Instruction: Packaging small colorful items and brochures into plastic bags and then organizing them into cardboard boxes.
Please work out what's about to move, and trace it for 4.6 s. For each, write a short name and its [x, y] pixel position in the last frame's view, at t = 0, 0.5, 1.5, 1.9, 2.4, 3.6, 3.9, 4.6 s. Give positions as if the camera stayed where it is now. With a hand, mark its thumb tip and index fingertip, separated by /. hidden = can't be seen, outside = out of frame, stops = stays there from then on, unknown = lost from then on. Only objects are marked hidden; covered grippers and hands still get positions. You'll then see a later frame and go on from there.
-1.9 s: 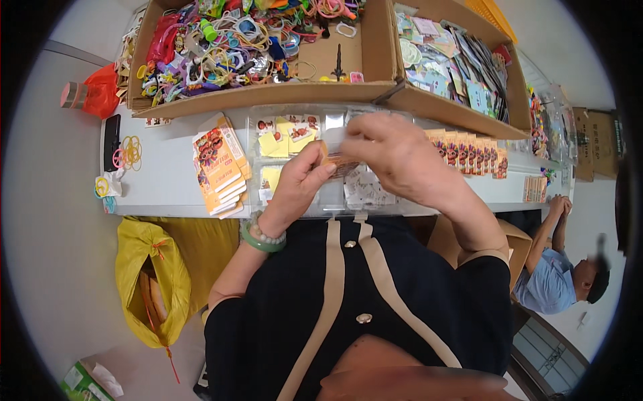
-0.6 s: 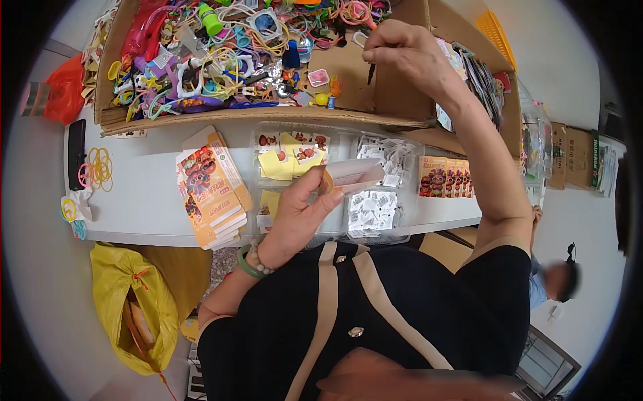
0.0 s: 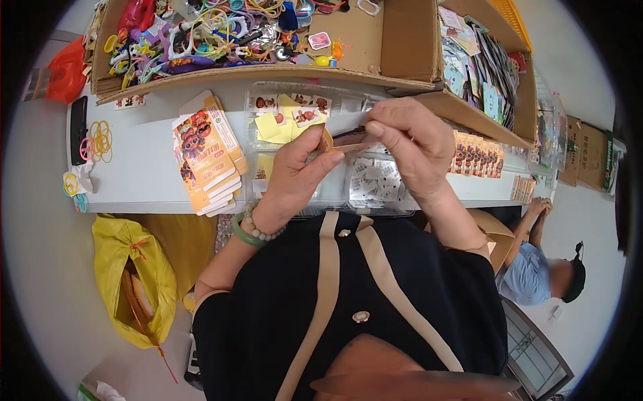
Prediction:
small orange printed box: [350, 140] [358, 139] [363, 155] [359, 151] [354, 141] [296, 147] [311, 154] [314, 165]
black toy sword: [351, 131] [359, 138] [365, 153] [361, 146] hidden [311, 139] [324, 150] [324, 163]
small pink and white square toy: [320, 40] [320, 40] [320, 40] [344, 77] [374, 132] hidden hidden hidden
left hand: [341, 153]/[333, 153] [345, 159]/[344, 137] [342, 169]/[347, 144] [339, 165]/[344, 142] [349, 156]/[339, 150] [292, 167]/[289, 138] [304, 175]/[301, 144] [307, 186]/[305, 159]
right hand: [371, 131]/[374, 124] [382, 141]/[378, 129] [405, 124]/[390, 110] [329, 46]/[323, 38] [375, 135]/[363, 119] [393, 129]/[393, 125] [387, 128]/[387, 116] [384, 113]/[384, 106]

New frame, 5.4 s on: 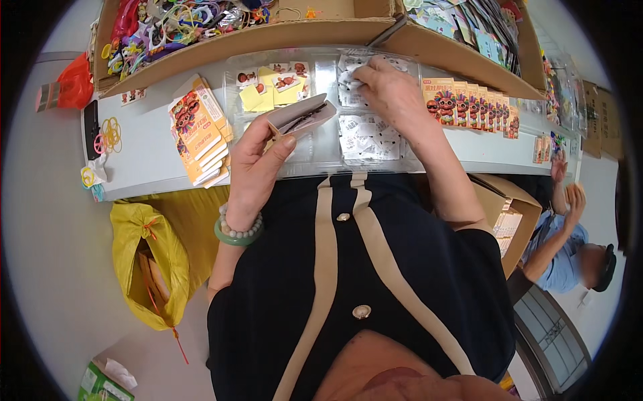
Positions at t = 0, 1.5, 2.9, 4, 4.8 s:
small orange printed box: [301, 119] [255, 127] [295, 125] [316, 139] [312, 129]
small white sachet: [355, 76] [249, 122] hidden hidden hidden
left hand: [291, 137]/[291, 114] [248, 144]/[244, 117] [295, 137]/[299, 115] [314, 149]/[318, 140] [307, 140]/[310, 114]
right hand: [366, 85]/[362, 75] [292, 85]/[285, 76] [322, 126]/[304, 123] [338, 132]/[326, 127] [338, 135]/[330, 122]

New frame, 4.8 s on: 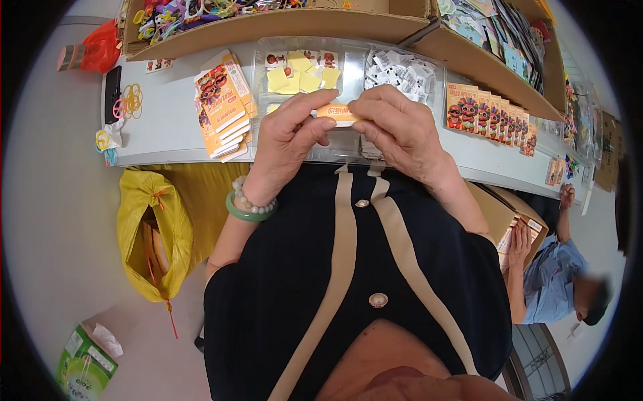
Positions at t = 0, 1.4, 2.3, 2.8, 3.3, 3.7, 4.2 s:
small orange printed box: [338, 115] [351, 121] [355, 119] [356, 113] [350, 130] [347, 129] [344, 120]
left hand: [331, 125]/[337, 101] [338, 131]/[349, 109] [333, 129]/[349, 113] [336, 121]/[336, 96] [342, 119]/[348, 101] [337, 115]/[344, 92] [329, 105]/[333, 78]
right hand: [362, 124]/[356, 110] [374, 136]/[362, 116] [371, 128]/[362, 110] [371, 124]/[370, 103] [369, 110]/[363, 102] [371, 119]/[358, 103] [371, 114]/[362, 96]

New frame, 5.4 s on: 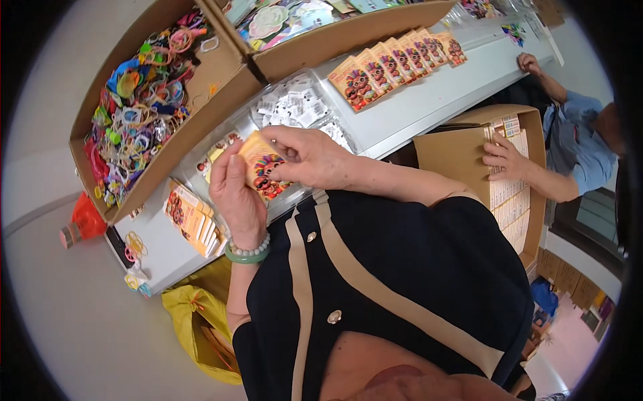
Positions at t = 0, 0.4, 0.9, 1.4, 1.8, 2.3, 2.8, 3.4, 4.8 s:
small orange printed box: [264, 166] [343, 83] [339, 85] [310, 98] [327, 95] [303, 91] [323, 82] [314, 77] [334, 165]
bunch of orange printed boxes: [364, 79] [364, 79] [350, 72] [320, 87] [333, 79] [315, 77] [342, 71] [332, 68] [347, 136]
left hand: [237, 157]/[239, 142] [292, 153]/[295, 138] [348, 90]/[335, 82] [317, 88]/[305, 81] [333, 83]/[319, 74] [320, 85]/[321, 88] [321, 81]/[331, 95] [324, 91]/[326, 82] [314, 145]/[314, 138]
right hand: [276, 171]/[263, 135] [351, 85]/[361, 60] [360, 74]/[374, 60] [335, 90]/[331, 77] [338, 96]/[344, 73] [327, 105]/[341, 60] [349, 97]/[352, 56] [334, 86]/[344, 50] [358, 174]/[338, 104]

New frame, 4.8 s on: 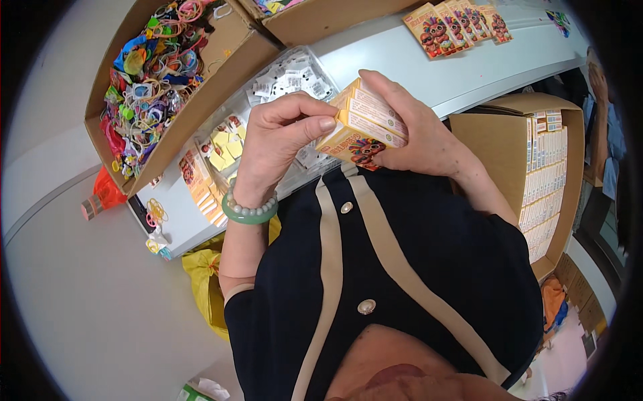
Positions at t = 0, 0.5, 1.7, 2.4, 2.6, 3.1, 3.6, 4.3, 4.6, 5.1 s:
small orange printed box: [357, 143] [366, 163] [359, 139] [341, 115] [326, 120] [564, 141] [528, 124] [528, 122] [532, 123] [531, 130]
bunch of orange printed boxes: [374, 110] [377, 126] [370, 107] [357, 87] [348, 94] [573, 146] [541, 124] [540, 122] [544, 122] [543, 130]
left hand: [334, 121]/[334, 113] [338, 146]/[332, 137] [339, 136]/[333, 115] [320, 121]/[312, 86] [307, 115]/[300, 82] [338, 100]/[344, 85] [350, 110]/[354, 98] [349, 120]/[352, 107] [338, 119]/[342, 107] [341, 128]/[347, 116]
right hand: [384, 154]/[364, 74] [389, 173]/[359, 89] [376, 155]/[363, 74] [351, 138]/[358, 58] [337, 135]/[349, 59] [553, 139]/[572, 142] [525, 121]/[547, 116] [540, 123]/[546, 118] [543, 119]/[542, 122] [455, 38]/[482, 10]

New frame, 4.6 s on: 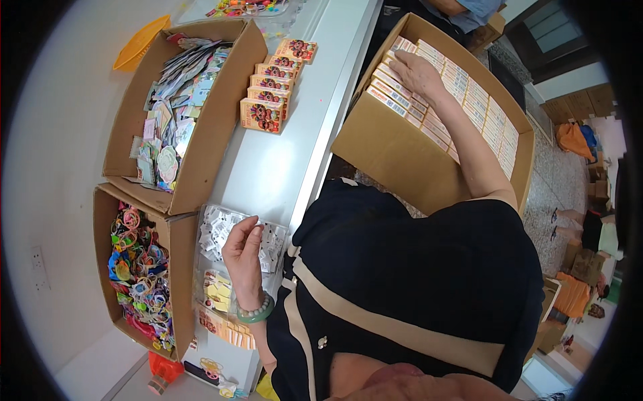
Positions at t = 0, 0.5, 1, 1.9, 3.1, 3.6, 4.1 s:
bunch of orange printed boxes: [269, 86] [267, 85] [259, 123] [430, 35] [416, 54] [410, 53] [405, 51]
small orange printed box: [261, 116] [261, 116] [273, 162] [279, 184] [279, 184] [283, 180] [289, 177]
left hand: [257, 230]/[255, 219] [263, 233]/[261, 222] [263, 237]/[261, 227] [278, 232]/[277, 220] [275, 235]/[275, 224] [283, 196]/[275, 175] [296, 181]/[287, 169]
right hand: [391, 64]/[397, 65] [276, 101]/[271, 60] [273, 137]/[252, 102] [417, 48]/[432, 31] [414, 44]/[423, 44] [411, 50]/[416, 48] [408, 53]/[412, 53]

